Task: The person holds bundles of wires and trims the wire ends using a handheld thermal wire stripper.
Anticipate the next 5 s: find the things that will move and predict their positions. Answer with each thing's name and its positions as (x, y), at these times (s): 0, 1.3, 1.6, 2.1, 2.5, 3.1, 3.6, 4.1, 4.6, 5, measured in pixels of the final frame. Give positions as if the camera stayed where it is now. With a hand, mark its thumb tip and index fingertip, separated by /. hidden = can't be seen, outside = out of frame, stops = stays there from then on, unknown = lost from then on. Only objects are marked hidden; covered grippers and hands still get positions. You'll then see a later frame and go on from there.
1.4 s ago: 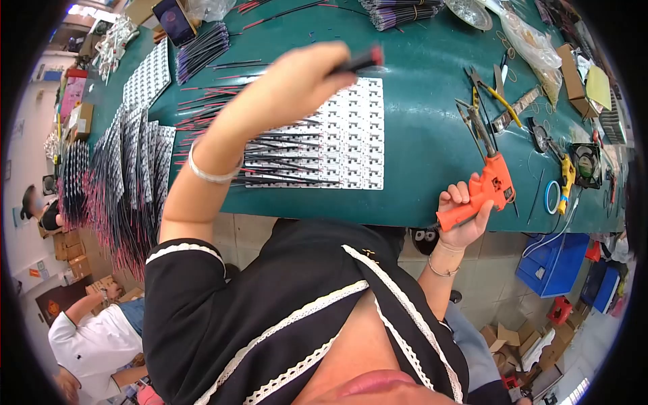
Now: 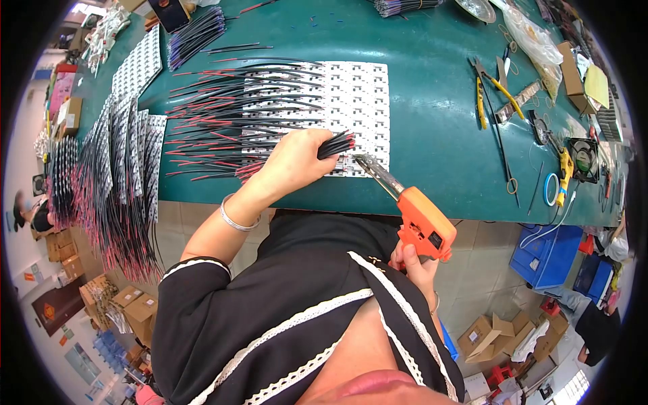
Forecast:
orange soldering gun: (422, 220) (422, 216) (422, 216) (436, 209) (434, 206) (422, 202) (418, 199) (422, 201) (432, 199) (434, 193)
bundle of red and black wires: (304, 156) (307, 151) (308, 154) (301, 147) (305, 144) (303, 145) (303, 145) (304, 140) (306, 139) (303, 133)
left hand: (334, 156)/(323, 150) (337, 156)/(330, 150) (333, 157)/(327, 152) (335, 138)/(329, 131) (339, 142)/(331, 132) (334, 144)/(325, 137) (336, 143)/(324, 137) (335, 142)/(326, 138) (336, 142)/(330, 137) (338, 132)/(330, 119)
right hand: (407, 245)/(402, 232) (409, 239)/(402, 244) (410, 241)/(402, 238) (424, 235)/(413, 231) (421, 232)/(412, 215) (410, 228)/(403, 217) (405, 226)/(400, 223) (410, 226)/(404, 223) (419, 224)/(409, 218) (424, 218)/(412, 210)

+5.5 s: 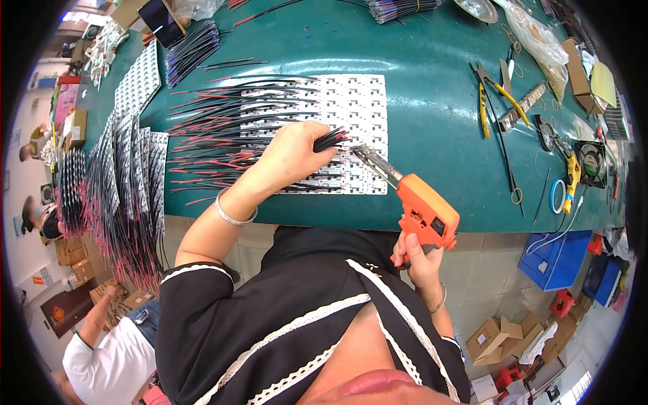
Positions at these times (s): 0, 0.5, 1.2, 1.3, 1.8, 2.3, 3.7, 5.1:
orange soldering gun: (422, 207) (417, 202) (419, 205) (418, 205) (435, 197) (431, 190) (420, 190) (443, 177)
bundle of red and black wires: (298, 152) (298, 152) (299, 148) (299, 149) (293, 147) (291, 138) (298, 137) (293, 126)
left hand: (332, 150)/(319, 144) (332, 149)/(319, 142) (333, 148)/(325, 141) (334, 149)/(326, 141) (330, 142)/(318, 135) (328, 130)/(318, 123) (336, 133)/(329, 129) (331, 114)/(331, 103)
right hand: (408, 235)/(403, 218) (403, 230)/(399, 221) (405, 231)/(400, 225) (405, 232)/(400, 226) (422, 224)/(413, 210) (419, 215)/(408, 207) (407, 217)/(401, 210) (433, 200)/(420, 181)

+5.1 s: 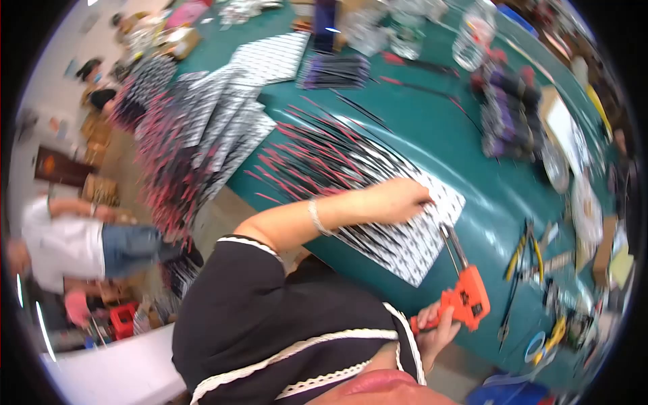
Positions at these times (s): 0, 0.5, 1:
orange soldering gun: (467, 295) (463, 291) (455, 286)
right hand: (452, 307)/(449, 290) (447, 304)/(441, 296) (438, 300)/(434, 290)

